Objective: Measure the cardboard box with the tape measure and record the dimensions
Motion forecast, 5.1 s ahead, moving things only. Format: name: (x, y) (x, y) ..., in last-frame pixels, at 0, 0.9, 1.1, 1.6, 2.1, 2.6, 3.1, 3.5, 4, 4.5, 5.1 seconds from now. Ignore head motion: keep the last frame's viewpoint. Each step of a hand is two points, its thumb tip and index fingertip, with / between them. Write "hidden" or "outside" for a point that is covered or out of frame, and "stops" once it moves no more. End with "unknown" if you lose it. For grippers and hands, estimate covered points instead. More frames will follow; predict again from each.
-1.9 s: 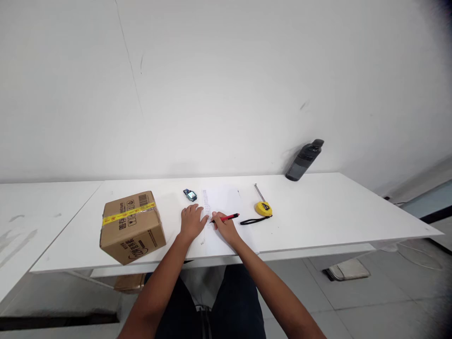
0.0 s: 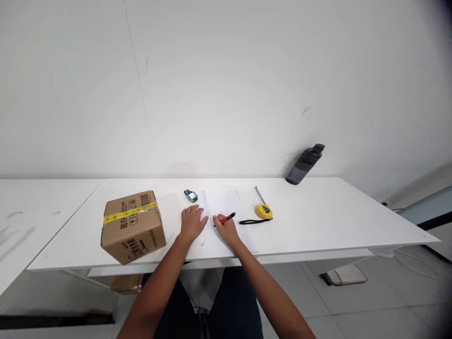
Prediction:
small cardboard box with yellow tape: (133, 226) (133, 226) (133, 226) (137, 234) (136, 231) (136, 224) (144, 210) (132, 228) (142, 229) stops
yellow tape measure: (263, 212) (263, 212) (263, 216) (154, 206) (159, 212) (223, 200) (253, 203) (134, 197) (144, 243) (152, 275) (163, 203)
red and black pen: (225, 219) (203, 233) stops
left hand: (206, 216)/(205, 211) (192, 272)/(196, 250) (172, 297)/(175, 276) (106, 226)/(103, 220) (109, 221)/(109, 211) (103, 218)/(95, 206) (121, 229)/(116, 218) (110, 243)/(93, 237) (113, 253)/(118, 241) (74, 249)/(94, 229) (105, 229)/(117, 220)
right hand: (214, 216)/(221, 226) (250, 211)/(254, 202) (260, 216)/(264, 209) (172, 193)/(169, 199) (172, 200)/(171, 207) (221, 202)/(220, 192) (254, 207)/(250, 201) (151, 187)/(150, 191) (170, 243)/(175, 221) (166, 281)/(161, 262) (178, 198)/(170, 194)

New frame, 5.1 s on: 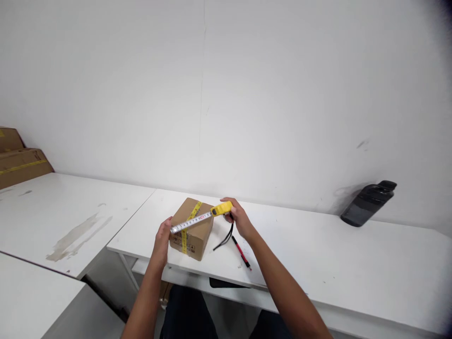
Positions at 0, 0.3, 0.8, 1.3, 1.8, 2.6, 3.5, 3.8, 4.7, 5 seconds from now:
small cardboard box with yellow tape: (191, 229) (199, 236) (206, 235) (208, 235) (194, 226) (190, 220) stops
yellow tape measure: (222, 208) (213, 202) (227, 208) (282, 232) (311, 255) (312, 248) stops
red and black pen: (241, 252) (241, 252) (241, 252) (241, 252) (241, 252) (237, 239) (249, 233) (263, 251) stops
left hand: (169, 222)/(173, 219) (179, 221)/(183, 218) (189, 220)/(183, 214) (195, 218)/(193, 210) (190, 224)/(187, 217) (245, 270)/(250, 267) (248, 266)/(245, 250) stops
right hand: (229, 208)/(220, 204) (220, 193)/(212, 199) (235, 202)/(226, 204) (294, 240)/(285, 234) (313, 265)/(313, 260) (243, 245)/(247, 253) (254, 234)/(247, 229) (253, 237)/(249, 247) (250, 241)/(255, 253) (252, 240)/(253, 252)

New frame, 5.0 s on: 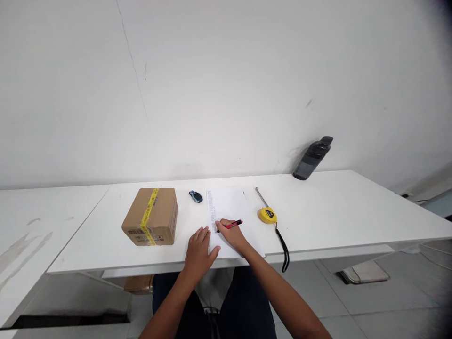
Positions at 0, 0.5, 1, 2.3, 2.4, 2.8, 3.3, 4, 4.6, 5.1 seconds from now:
small cardboard box with yellow tape: (151, 218) (151, 218) (151, 218) (151, 218) (151, 218) (151, 218) (151, 218) (166, 219) (180, 218) (182, 221)
yellow tape measure: (267, 216) (267, 216) (267, 216) (267, 216) (267, 216) (267, 216) (267, 216) (279, 214) (207, 207) (199, 211)
red and black pen: (230, 225) (230, 224) (231, 224) (235, 232) (236, 231) (234, 227) (223, 231) (212, 221) stops
left hand: (216, 246)/(212, 232) (216, 246)/(212, 232) (216, 246)/(212, 232) (215, 257)/(219, 245) (216, 258)/(219, 245) (216, 258)/(220, 244) (215, 260)/(217, 240) (165, 233)/(163, 212) (171, 230)/(164, 207) (171, 233)/(150, 207)
right hand: (217, 221)/(219, 231) (217, 221)/(219, 231) (217, 221)/(221, 231) (221, 221)/(221, 233) (221, 220)/(223, 233) (221, 222)/(225, 233) (228, 219)/(224, 211) (271, 210)/(274, 204) (206, 197)/(202, 204) (200, 201)/(196, 206)

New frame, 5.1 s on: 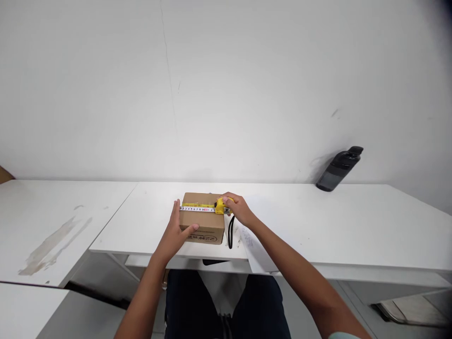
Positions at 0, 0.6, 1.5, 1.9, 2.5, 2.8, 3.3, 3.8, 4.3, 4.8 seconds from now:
small cardboard box with yellow tape: (202, 217) (203, 217) (204, 211) (204, 212) (195, 236) (186, 221) (195, 227) (199, 226) (196, 223) (198, 221)
yellow tape measure: (222, 205) (225, 205) (226, 220) (233, 218) (242, 234) (242, 243) (229, 222) (231, 214) (293, 213) (291, 213)
left hand: (194, 223)/(177, 200) (196, 223)/(177, 204) (208, 227)/(204, 210) (201, 230)/(202, 213) (195, 258)/(192, 229) (172, 217)/(167, 207) (169, 212)/(174, 207) (173, 213)/(177, 207) (174, 208)/(178, 203) (175, 214)/(180, 208)
right hand: (222, 198)/(217, 203) (223, 201)/(220, 197) (221, 216)/(221, 210) (230, 216)/(232, 209) (246, 232)/(242, 224) (242, 249)/(241, 231) (225, 216)/(221, 215) (230, 208)/(225, 211) (286, 215)/(293, 205) (238, 207)/(236, 202)

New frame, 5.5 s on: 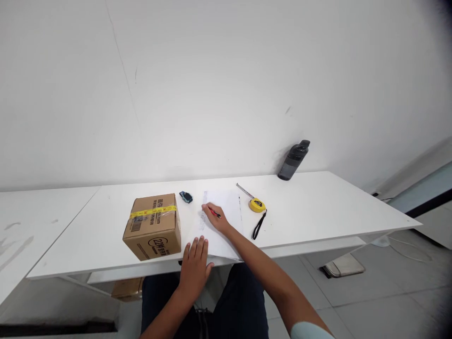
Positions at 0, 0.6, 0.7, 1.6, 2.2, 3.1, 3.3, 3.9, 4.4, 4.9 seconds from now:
small cardboard box with yellow tape: (153, 227) (153, 227) (153, 227) (153, 227) (153, 227) (153, 227) (153, 227) (155, 233) (156, 233) (167, 227)
yellow tape measure: (257, 205) (257, 205) (257, 205) (257, 205) (257, 205) (257, 205) (253, 207) (182, 213) (181, 210) (178, 220)
red and black pen: (214, 213) (201, 221) (201, 219) (207, 221) (209, 221) (205, 201) stops
left hand: (208, 258)/(209, 238) (207, 259)/(210, 242) (207, 259)/(210, 242) (208, 259)/(210, 242) (207, 258)/(210, 242) (207, 274)/(211, 262) (174, 278)/(178, 264) (133, 242)/(132, 228) (133, 242)/(131, 228) (183, 252)/(177, 240)
right hand: (205, 204)/(203, 209) (201, 223)/(203, 234) (202, 223)/(203, 234) (204, 222)/(207, 233) (204, 222)/(208, 233) (231, 212)/(230, 197) (250, 209)/(257, 201) (184, 210)/(184, 211) (177, 208)/(180, 213) (173, 221)/(178, 217)

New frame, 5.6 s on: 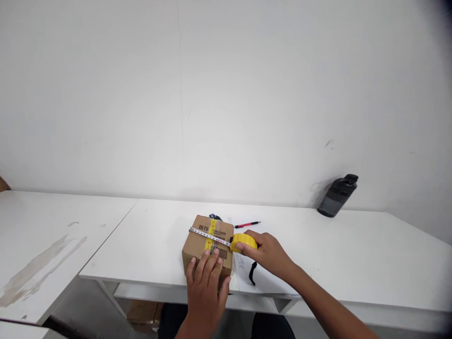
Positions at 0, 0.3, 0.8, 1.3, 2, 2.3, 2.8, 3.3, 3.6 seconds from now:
small cardboard box with yellow tape: (208, 248) (209, 248) (198, 247) (193, 243) (199, 246) stops
yellow tape measure: (244, 243) (246, 241) (255, 236) (249, 239) (224, 222) (223, 222) (227, 222) stops
left hand: (223, 273)/(224, 260) (221, 275)/(222, 261) (185, 260)/(179, 237) (171, 260)/(164, 248) (185, 249)/(182, 232) stops
right hand: (236, 242)/(246, 251) (239, 240)/(242, 243) (253, 239)/(251, 228) (252, 236)/(243, 240) (223, 219)/(223, 225) (222, 223)/(223, 225) (226, 223)/(228, 225) (229, 220)/(231, 223) (226, 218)/(228, 223)

